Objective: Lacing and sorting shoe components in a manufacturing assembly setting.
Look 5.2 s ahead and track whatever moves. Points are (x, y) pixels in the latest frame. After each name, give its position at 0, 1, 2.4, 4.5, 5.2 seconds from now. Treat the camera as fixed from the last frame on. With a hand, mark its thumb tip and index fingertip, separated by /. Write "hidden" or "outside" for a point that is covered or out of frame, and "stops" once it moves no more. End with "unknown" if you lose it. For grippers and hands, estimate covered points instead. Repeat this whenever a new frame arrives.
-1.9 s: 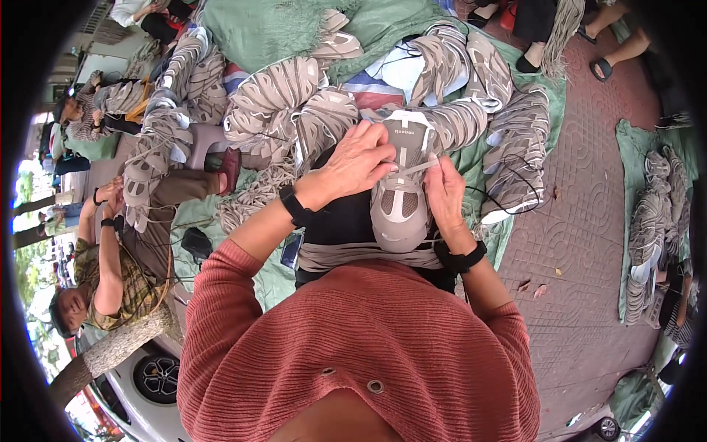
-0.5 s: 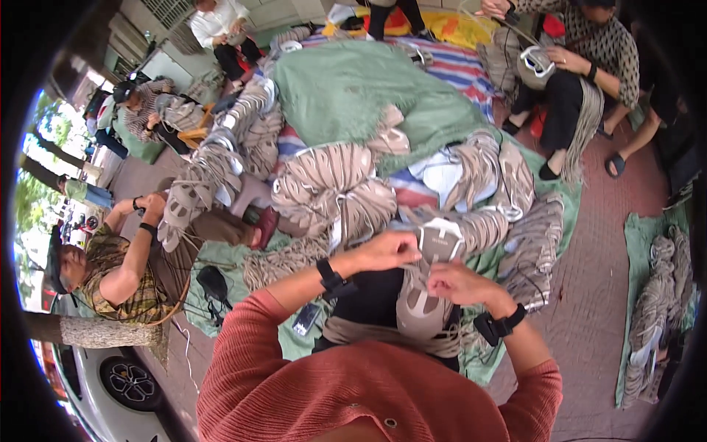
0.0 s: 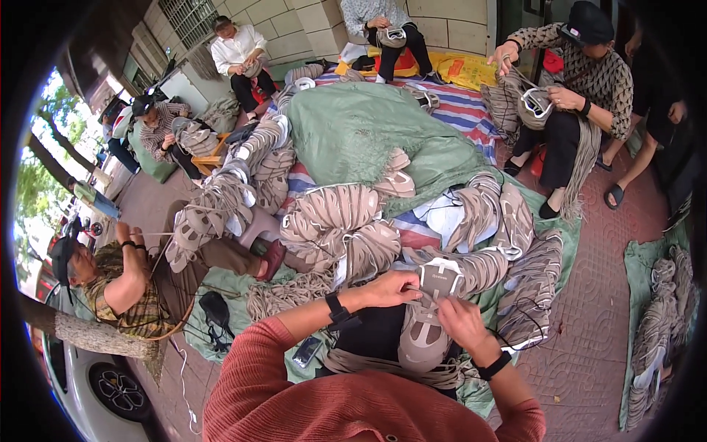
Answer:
flat beige shoelace: (429, 306) (430, 316) (429, 317) (419, 293) (432, 287)
left hand: (420, 297)/(413, 291) (425, 307)/(432, 300) (428, 313)/(427, 313) (386, 261)/(385, 257) (406, 226)/(416, 242)
right hand: (442, 313)/(442, 307) (445, 325)/(444, 322) (438, 327)/(440, 323) (449, 312)/(450, 305) (445, 315)/(448, 310)

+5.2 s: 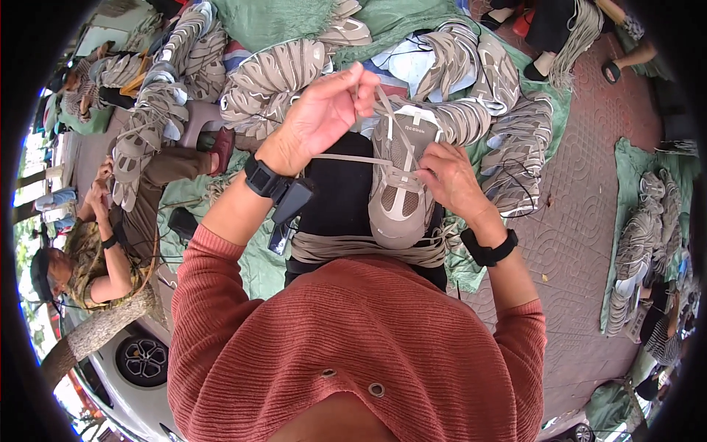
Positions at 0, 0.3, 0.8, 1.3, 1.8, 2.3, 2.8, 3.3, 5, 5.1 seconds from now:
taupe and white sneaker upper: (403, 177) (413, 176) (418, 174) (420, 166) (422, 169) (421, 170) (419, 168) (417, 170) (410, 176) (412, 176)
flat beige shoelace: (402, 141) (381, 127) (340, 139) (370, 171) (438, 164) (433, 165) (411, 161) (396, 159) (451, 156) (454, 157)
left hand: (354, 64)/(373, 84) (265, 40)/(284, 42) (142, 110)/(149, 97) (130, 169)/(131, 162) (366, 143)/(367, 140) (376, 159)/(376, 150) (380, 154)/(378, 151) (384, 154)/(380, 151) (390, 153)/(385, 153) (391, 156)/(388, 153)
right hand: (422, 176)/(425, 170) (415, 168)/(414, 161) (379, 172)/(381, 169) (649, 194)/(648, 185) (584, 273)/(580, 281) (515, 275)/(515, 281) (483, 140)/(485, 118) (402, 156)/(397, 148) (634, 140)/(631, 137) (642, 147)/(639, 143)

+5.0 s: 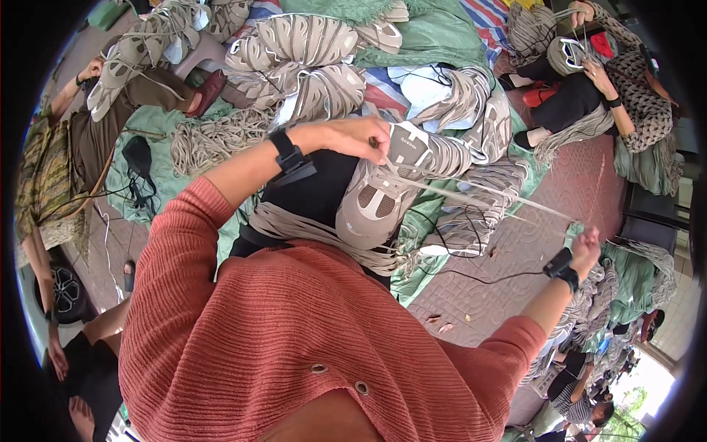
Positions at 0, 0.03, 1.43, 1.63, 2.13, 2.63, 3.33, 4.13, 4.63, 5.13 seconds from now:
taupe and white sneaker upper: (383, 185) (385, 185) (373, 168) (373, 168) (373, 168) (373, 168) (377, 164) (381, 146) stops
flat beige shoelace: (425, 180) (427, 181) (346, 147) (371, 151) (389, 178) (383, 182) (385, 154) (391, 131) stops
left hand: (379, 158)/(374, 156) (378, 160)/(376, 157) (186, 76)/(192, 73) (222, 41)/(225, 43) (243, 35)/(248, 39) (237, 58)/(243, 63) (382, 132)/(377, 130) (392, 116)/(394, 107) (397, 113)/(399, 109) (393, 118)/(397, 114)
right hand: (591, 219)/(589, 217) (595, 227)/(595, 224) (452, 194)/(450, 187) (492, 237)/(483, 238) (472, 311)/(471, 309) (466, 325)/(466, 322) (397, 163)/(395, 164) (397, 141)/(393, 143) (398, 137)/(398, 142) (400, 139)/(399, 147)

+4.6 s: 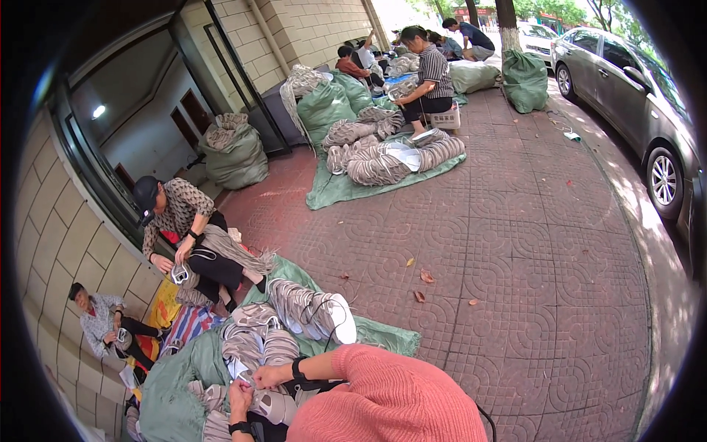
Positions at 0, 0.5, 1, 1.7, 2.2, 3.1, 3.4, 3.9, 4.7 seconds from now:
taupe and white sneaker upper: (265, 400) (267, 398) (281, 406) (280, 403) (282, 402) (279, 401) stops
flat beige shoelace: (254, 391) (256, 390) (275, 401) (279, 397) (281, 395) (289, 404) (289, 403) (253, 416) (323, 359)
left hand: (249, 390)/(246, 389) (253, 392)/(250, 389) (266, 394)/(262, 393) (274, 394)/(272, 391) (275, 392)/(272, 387) unknown
right hand: (257, 390)/(261, 389) (255, 389)/(262, 389) (274, 384)/(276, 387) (278, 385)/(281, 388) (278, 383)/(281, 386) (269, 382)/(265, 378) (266, 383)/(262, 380) (274, 413)/(271, 412) (363, 229)/(359, 234)

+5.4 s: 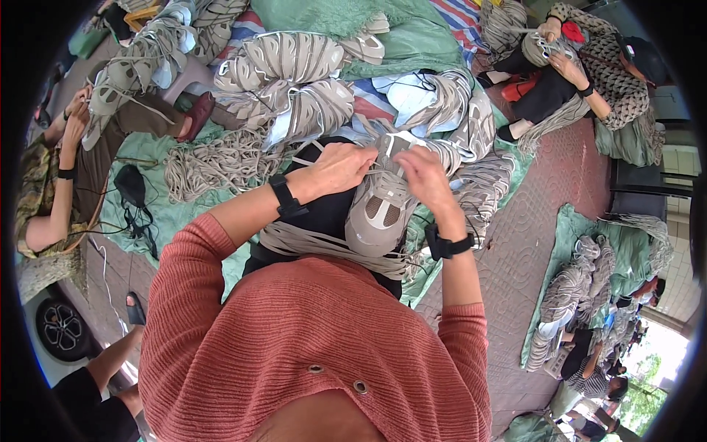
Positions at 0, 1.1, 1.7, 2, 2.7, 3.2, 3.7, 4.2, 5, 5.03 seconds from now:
flat beige shoelace: (386, 177) (383, 177) (405, 188) (407, 186) (393, 187) (390, 181) (389, 182) (398, 185) (383, 169) (384, 170)
left hand: (366, 163)/(367, 160) (369, 168)/(362, 158) (377, 151)/(379, 148) (384, 165)/(380, 166) (382, 175)/(387, 170) (373, 166)/(376, 160) (367, 167)/(372, 161) (398, 169)/(402, 161) (309, 129)/(300, 125) (341, 134)/(336, 127)
right hand: (408, 162)/(402, 159) (381, 166)/(381, 160) (549, 218)/(548, 216) (571, 253)/(571, 253) (417, 177)/(407, 175) (406, 177)/(412, 171) (419, 170)/(419, 176) (433, 181)/(424, 182) (415, 193)/(411, 202) (415, 193)/(411, 202)

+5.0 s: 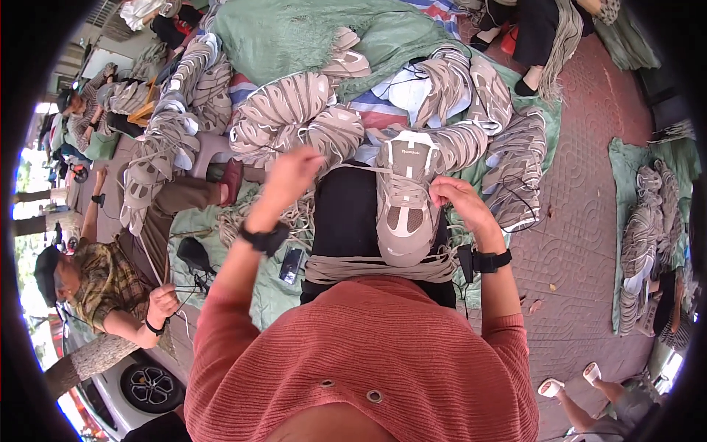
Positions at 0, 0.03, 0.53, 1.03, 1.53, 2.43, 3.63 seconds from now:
flat beige shoelace: (398, 177) (398, 177) (420, 190) (415, 184) (387, 158) (399, 166) (409, 180)
left hand: (317, 165)/(309, 164) (346, 159)/(339, 155) (415, 180)/(421, 175) (408, 160)/(418, 159) (156, 69)/(153, 66) (208, 77)/(207, 78) (372, 164)/(373, 148)
right hand: (437, 189)/(437, 199) (437, 189)/(436, 199) (432, 189)/(431, 191) (428, 183)/(436, 171) (429, 175)/(431, 172) (426, 177)/(423, 175) (622, 200)/(615, 192)

